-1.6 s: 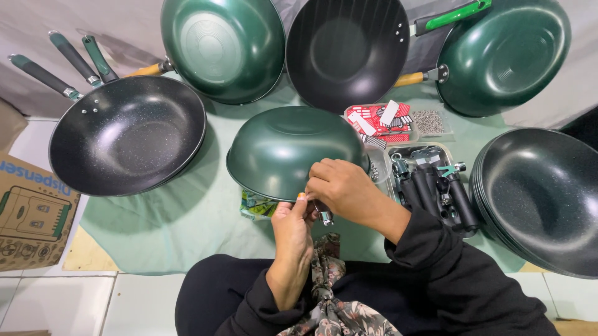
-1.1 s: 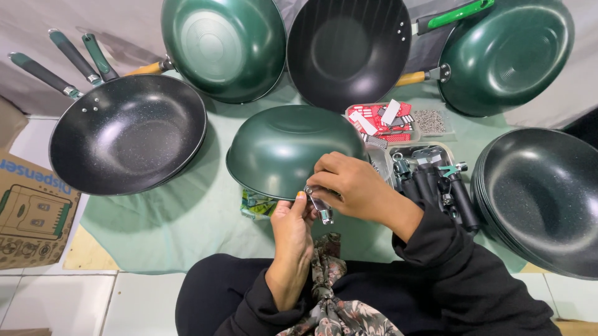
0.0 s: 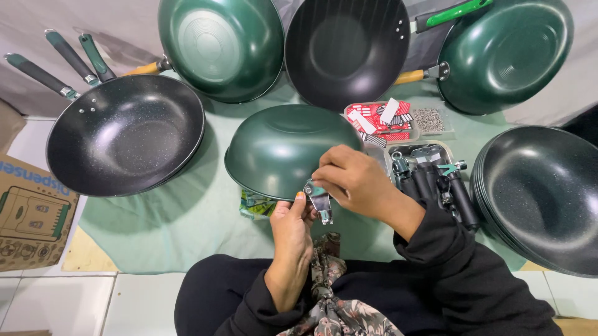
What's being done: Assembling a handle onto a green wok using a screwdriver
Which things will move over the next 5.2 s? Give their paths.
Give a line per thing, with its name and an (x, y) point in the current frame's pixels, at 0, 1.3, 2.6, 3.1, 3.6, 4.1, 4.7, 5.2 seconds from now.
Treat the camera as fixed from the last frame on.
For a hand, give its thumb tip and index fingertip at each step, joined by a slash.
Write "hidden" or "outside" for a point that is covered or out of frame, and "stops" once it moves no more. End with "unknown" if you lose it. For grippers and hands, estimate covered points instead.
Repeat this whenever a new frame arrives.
metal handle bracket: (320, 201) (321, 203) (323, 211) (321, 205) (325, 216) (322, 208) (321, 199) (324, 218)
right hand: (314, 179)/(320, 180) (310, 180)/(316, 180) (303, 190)/(317, 186) (312, 180)/(316, 180) (303, 191)/(310, 192) (307, 185)/(318, 184) (325, 160)/(328, 163) (306, 192)/(304, 190)

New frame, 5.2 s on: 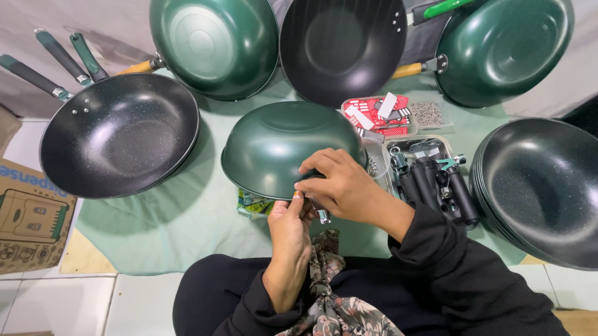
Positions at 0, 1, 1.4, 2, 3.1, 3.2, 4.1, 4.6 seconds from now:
metal handle bracket: (322, 215) (322, 212) (317, 197) (319, 205) (321, 213) (319, 206) (322, 216) (322, 215)
right hand: (302, 190)/(301, 188) (299, 192)/(312, 187) (314, 166)/(316, 165) (305, 185)/(307, 177) (299, 191)/(311, 186) (302, 184)/(311, 182) (302, 193)/(303, 188) (298, 189)/(307, 188)

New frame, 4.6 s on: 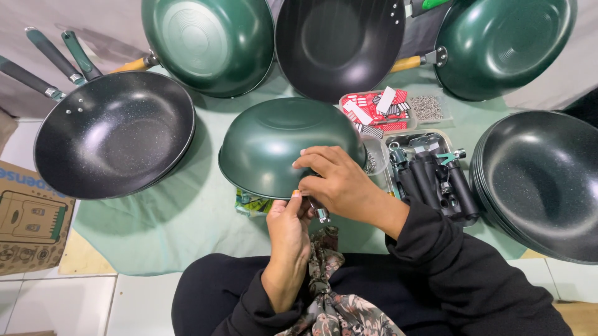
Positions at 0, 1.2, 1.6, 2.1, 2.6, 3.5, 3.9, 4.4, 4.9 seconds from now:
metal handle bracket: (320, 213) (316, 194) (320, 212) (321, 212) (321, 212) (318, 201) (321, 213) (322, 213) (320, 207)
right hand: (295, 188)/(304, 187) (320, 150)/(317, 149) (298, 188)/(300, 185) (297, 187)/(304, 187) (295, 190)/(307, 184) (302, 178)/(303, 175) (297, 187)/(302, 189) (294, 188)/(306, 187) (297, 186)/(308, 183)

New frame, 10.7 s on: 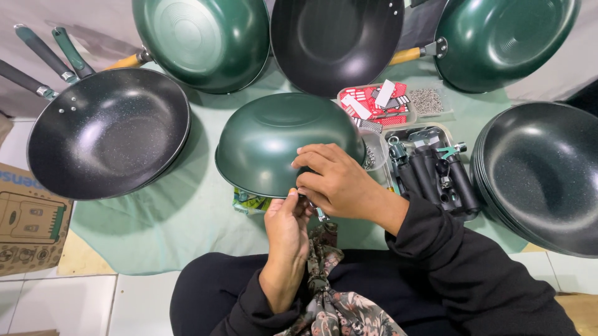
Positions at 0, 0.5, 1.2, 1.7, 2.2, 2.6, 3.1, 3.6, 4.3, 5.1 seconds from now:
metal handle bracket: (320, 212) (319, 210) (318, 211) (318, 211) (320, 213) (317, 209) (317, 209) (317, 209) (314, 200) (309, 191)
right hand: (293, 188)/(302, 185) (294, 186)/(303, 184) (292, 187)/(305, 182) (293, 187)/(307, 183) (297, 185)/(303, 187) (294, 184)/(305, 184) (293, 185)/(305, 184) (293, 187)/(304, 184) (300, 178)/(306, 176) (323, 189)/(313, 160)

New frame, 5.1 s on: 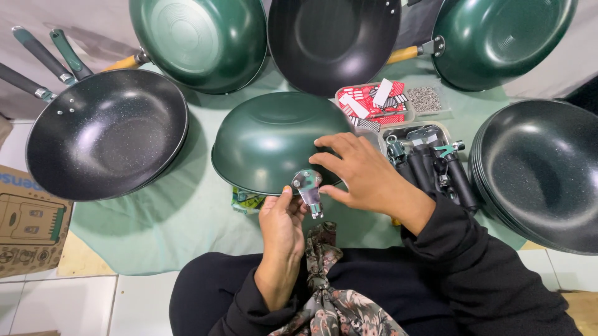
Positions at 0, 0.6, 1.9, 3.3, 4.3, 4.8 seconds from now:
green wok with dark speckled interior: (281, 142) (282, 141) (289, 107) (284, 166) (287, 163) (287, 163)
metal handle bracket: (309, 191) (311, 186) (377, 159) (371, 154) (374, 148) (374, 148)
left hand: (287, 187)/(289, 188) (289, 183)/(291, 184) (362, 143)/(355, 145) (366, 164)/(349, 161) (398, 187)/(399, 180) (376, 188)/(380, 196)
right hand: (323, 188)/(313, 159) (342, 171)/(311, 129) (357, 150)/(365, 104) (349, 183)/(351, 180) (385, 209)/(389, 189) (378, 212)/(380, 186)

